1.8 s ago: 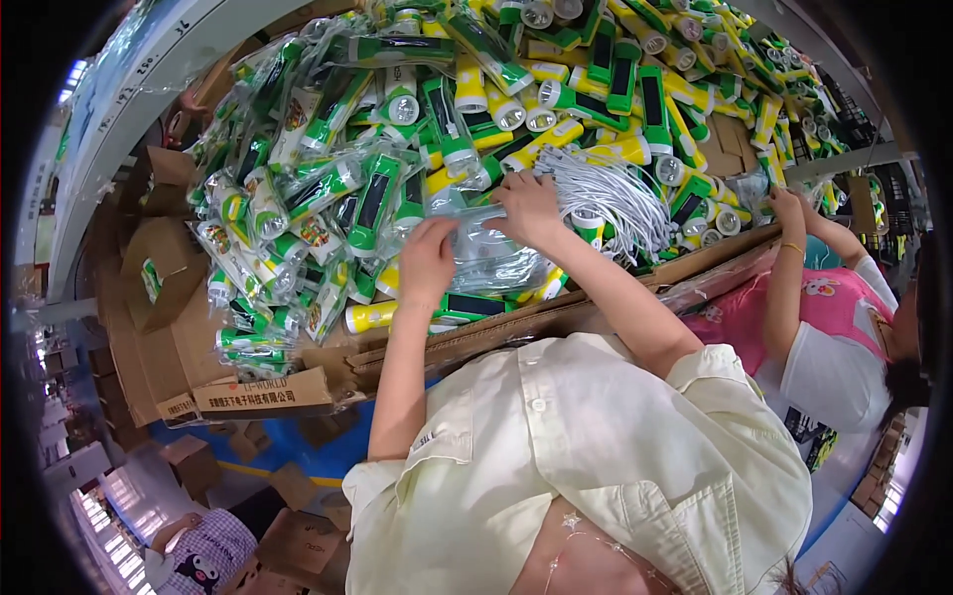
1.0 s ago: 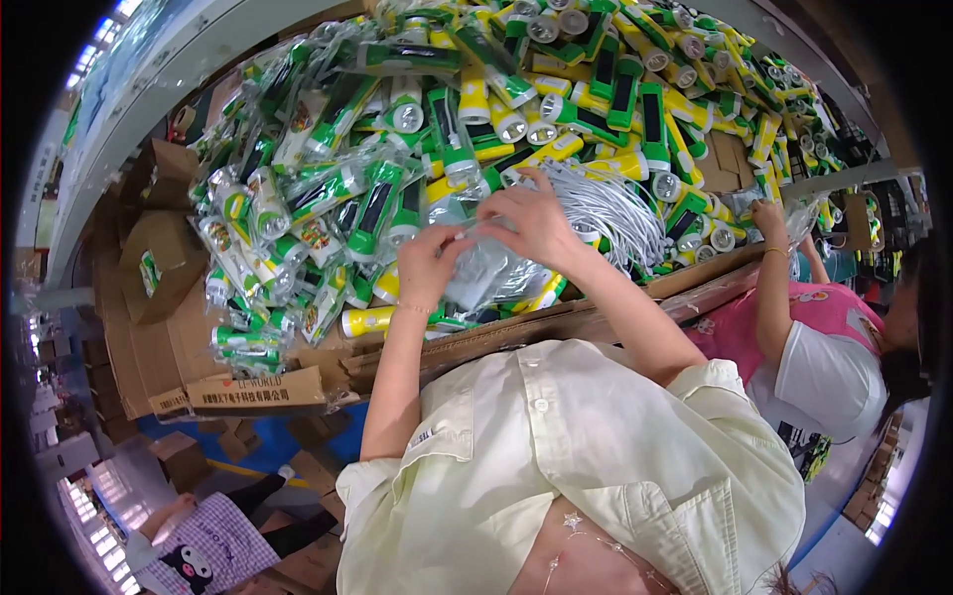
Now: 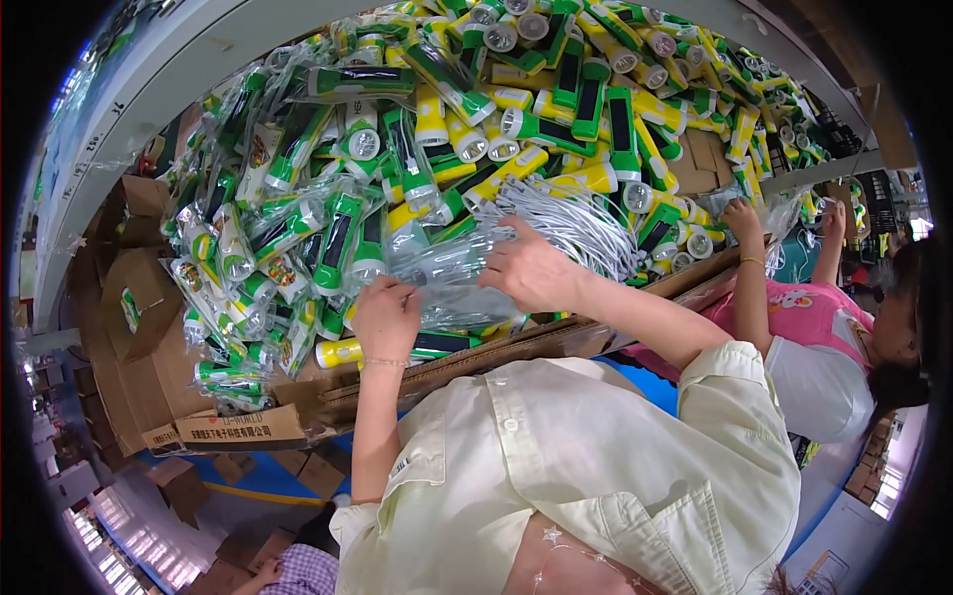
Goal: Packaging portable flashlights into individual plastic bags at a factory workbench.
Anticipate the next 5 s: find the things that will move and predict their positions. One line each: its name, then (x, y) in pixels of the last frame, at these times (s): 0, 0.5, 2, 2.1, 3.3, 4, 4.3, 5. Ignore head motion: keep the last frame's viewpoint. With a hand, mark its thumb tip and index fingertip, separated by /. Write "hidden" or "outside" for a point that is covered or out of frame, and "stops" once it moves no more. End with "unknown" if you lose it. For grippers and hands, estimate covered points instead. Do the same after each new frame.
green and yellow flashlight: (548, 132) (543, 133) (474, 272) (473, 270) (455, 279) (450, 280) (461, 272) (467, 269)
clear plastic bag: (447, 271) (454, 275) (471, 275) (471, 273) (457, 276) (454, 281) (461, 273) (448, 287)
short white cable: hidden hidden hidden hidden (448, 259) (368, 263) (440, 253) hidden
left hand: (417, 296)/(412, 293) (399, 283)/(390, 294) (411, 280)/(409, 290) (411, 281)/(410, 290) (414, 275)/(420, 275) (412, 275)/(419, 276) (414, 274)/(416, 266) (394, 294)/(398, 287)
right hand: (510, 282)/(495, 281) (550, 151)/(544, 121) (588, 189)/(593, 185) (587, 190)/(587, 185) (493, 245)/(487, 243) (396, 245)/(383, 243) (477, 248)/(479, 246) (404, 293)/(405, 280)

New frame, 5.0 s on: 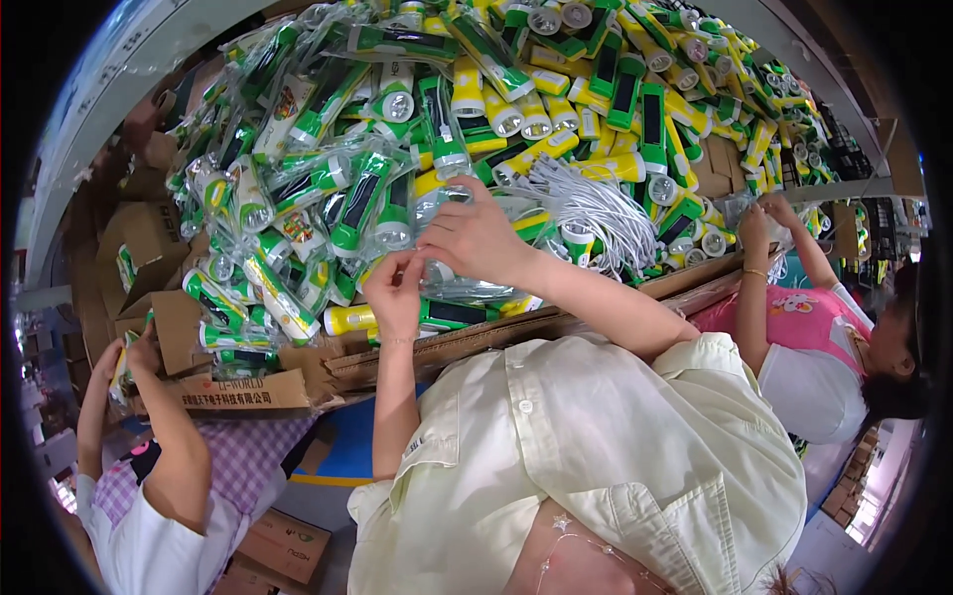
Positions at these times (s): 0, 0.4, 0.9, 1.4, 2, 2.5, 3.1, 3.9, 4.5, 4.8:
green and yellow flashlight: (499, 238) (340, 227) hidden hidden hidden hidden hidden hidden hidden hidden
green and yellow flashlight: (652, 126) (652, 126) (652, 126) (652, 126) (652, 126) (652, 126) (658, 122) (473, 240) (488, 246) (495, 241)
clear plastic bag: (474, 256) (340, 224) hidden hidden hidden hidden hidden hidden hidden hidden
clear plastic bag: hidden hidden (452, 252) (477, 261) (475, 249) (473, 240) (482, 248) (464, 242) (475, 247) (484, 248)
left hand: (416, 259)/(420, 252) (224, 250)/(229, 247) (255, 205)/(238, 188) (469, 247)/(461, 240) (473, 272)/(465, 268) (453, 263)/(447, 259) (428, 243)/(424, 258) (415, 252)/(421, 239) (442, 244)/(445, 241) (430, 235)/(436, 257)
right hand: (429, 257)/(431, 244) (462, 202)/(467, 181) (456, 232)/(458, 225) (483, 238)/(480, 235) (505, 265)/(500, 264) (523, 269)/(520, 263) (651, 135)/(668, 138) (511, 248)/(495, 224) (513, 247)/(503, 234) (601, 218)/(600, 216)

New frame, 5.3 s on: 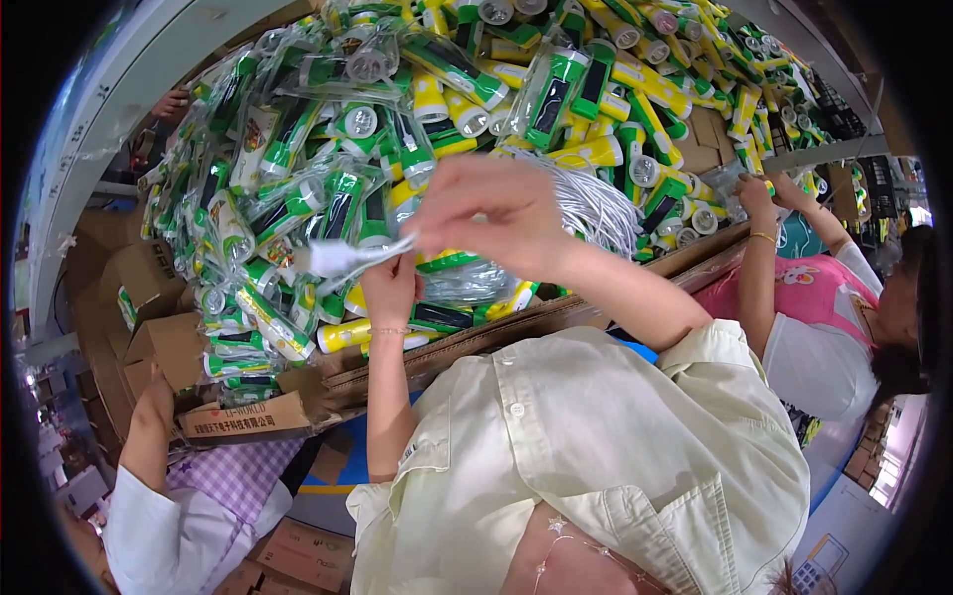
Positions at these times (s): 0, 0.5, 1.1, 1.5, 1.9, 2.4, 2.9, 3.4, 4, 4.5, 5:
green and yellow flashlight: (450, 259) (467, 247) (457, 256) (450, 263) (385, 243) (176, 270) hidden hidden hidden hidden hidden
green and yellow flashlight: (593, 79) (593, 79) (593, 79) (593, 79) (593, 79) (593, 79) (593, 79) (593, 79) (593, 79) (590, 86) (473, 277)
clear plastic bag: (453, 263) (466, 248) (452, 274) (455, 265) (386, 243) (175, 274) hidden hidden hidden hidden hidden
clear plastic bag: hidden hidden hidden hidden hidden (440, 256) (465, 256) (461, 254) (456, 256) (457, 269) (449, 245)
short white cable: (365, 256) (453, 221) hidden hidden hidden hidden hidden hidden hidden hidden hidden
left hand: (409, 248)/(420, 267) (424, 251)/(429, 253) (409, 263)/(411, 262) (406, 271)/(406, 270) (298, 268)/(296, 269) (150, 309)/(141, 332) (443, 247)/(440, 226) (446, 277)/(441, 267) (387, 272)/(378, 273) (390, 272)/(382, 257) (423, 259)/(416, 260)
right hand: (424, 237)/(409, 231) (520, 228)/(520, 223) (409, 262)/(411, 250) (454, 246)/(455, 231) (487, 201)/(490, 188) (437, 232)/(445, 221) (475, 231)/(462, 226) (512, 264)/(495, 263) (548, 239)/(538, 229) (588, 73)/(600, 78) (485, 278)/(454, 242)

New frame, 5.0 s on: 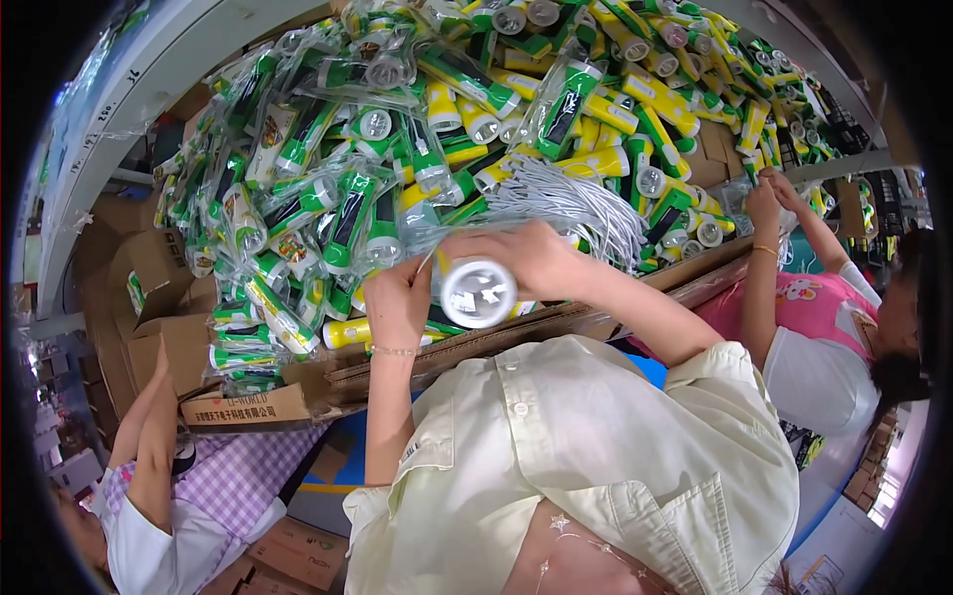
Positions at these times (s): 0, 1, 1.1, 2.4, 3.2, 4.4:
green and yellow flashlight: (474, 278) (487, 245) (486, 246) (458, 258) (443, 271) (197, 235)
clear plastic bag: (454, 250) (483, 250) (483, 250) (466, 263) (460, 277) (195, 241)
short white cable: hidden (572, 168) (569, 159) (377, 259) (391, 272) hidden
left hand: (428, 262)/(421, 262) (426, 255)/(426, 265) (424, 256)/(423, 266) (420, 257)/(425, 278) (411, 272)/(414, 263) (173, 273)/(163, 281)
right hand: (486, 281)/(457, 245) (583, 169)/(586, 164) (579, 161)/(580, 155) (433, 232)/(429, 231) (422, 259)/(422, 241) (499, 170)/(500, 163)

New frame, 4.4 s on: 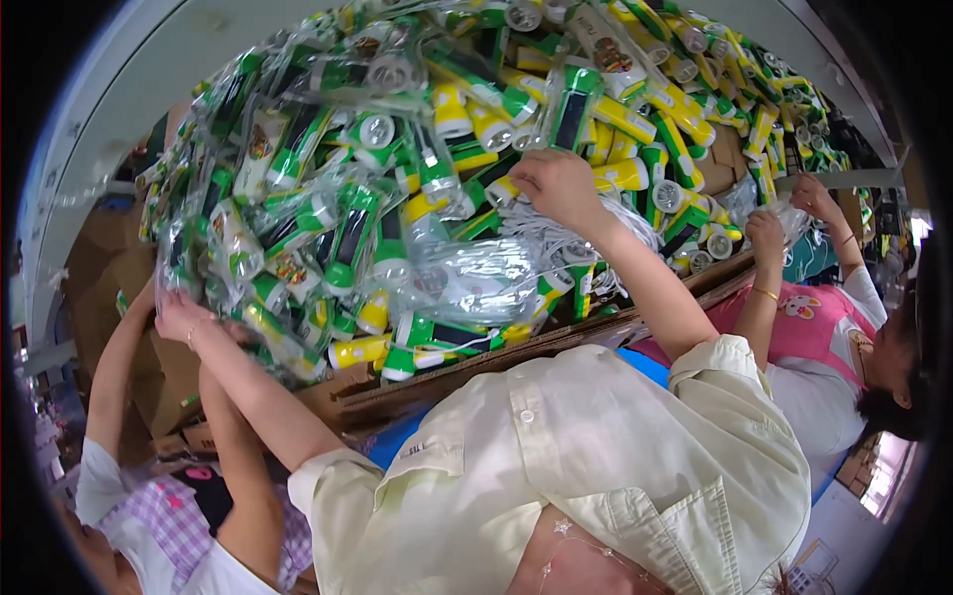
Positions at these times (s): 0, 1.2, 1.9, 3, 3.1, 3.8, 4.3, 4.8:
green and yellow flashlight: (622, 119) (622, 119) (622, 119) (622, 119) (622, 119) (622, 119) (623, 122) (525, 299)
clear plastic bag: (469, 275) (469, 275) (468, 273) (484, 295) (482, 285) (470, 271) (474, 274) (477, 264)
left hand: (160, 301)/(151, 308) (444, 268)/(428, 241) (446, 265)/(437, 242) (467, 266)/(453, 262) (460, 287)/(445, 285) (391, 290)/(379, 289) (405, 276)/(396, 296) (459, 271)/(451, 264)
right hand: (512, 181)/(513, 173) (465, 251)/(470, 239) (475, 249)/(476, 241) (490, 257)/(478, 258) (520, 279)/(503, 278) (604, 195)/(597, 180) (638, 152)/(650, 133) (535, 293)/(512, 261)

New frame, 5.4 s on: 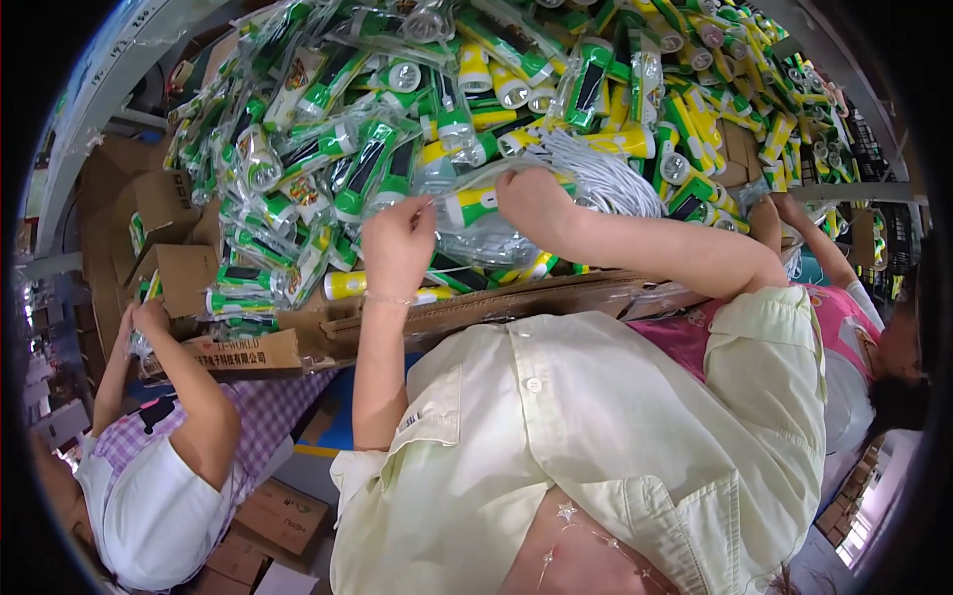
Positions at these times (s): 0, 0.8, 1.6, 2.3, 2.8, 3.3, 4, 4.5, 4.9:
green and yellow flashlight: (488, 201) (473, 182) (454, 197) (489, 175) (255, 192) (223, 194) (192, 175) hidden hidden
clear plastic bag: (484, 204) (466, 175) (451, 195) (478, 176) (258, 186) (223, 194) (192, 175) hidden hidden
clear plastic bag: hidden hidden hidden hidden (479, 221) (479, 221) (483, 220) (495, 251) (480, 221)
short white cable: hidden (392, 247) (436, 178) hidden hidden hidden hidden hidden hidden
left hand: (425, 205)/(421, 201) (410, 187)/(411, 204) (410, 211)/(416, 211) (396, 214)/(399, 211) (164, 228)/(166, 231) (225, 235)/(212, 242) (466, 238)/(456, 192) (492, 220)/(490, 212) (455, 235)/(448, 227)
right hand: (526, 204)/(514, 183) (411, 272)/(408, 266) (485, 177)/(483, 176) (403, 215)/(404, 202) (512, 124)/(513, 122) (484, 194)/(487, 185) (511, 205)/(508, 199) (516, 211)/(509, 203) (540, 239)/(524, 228)

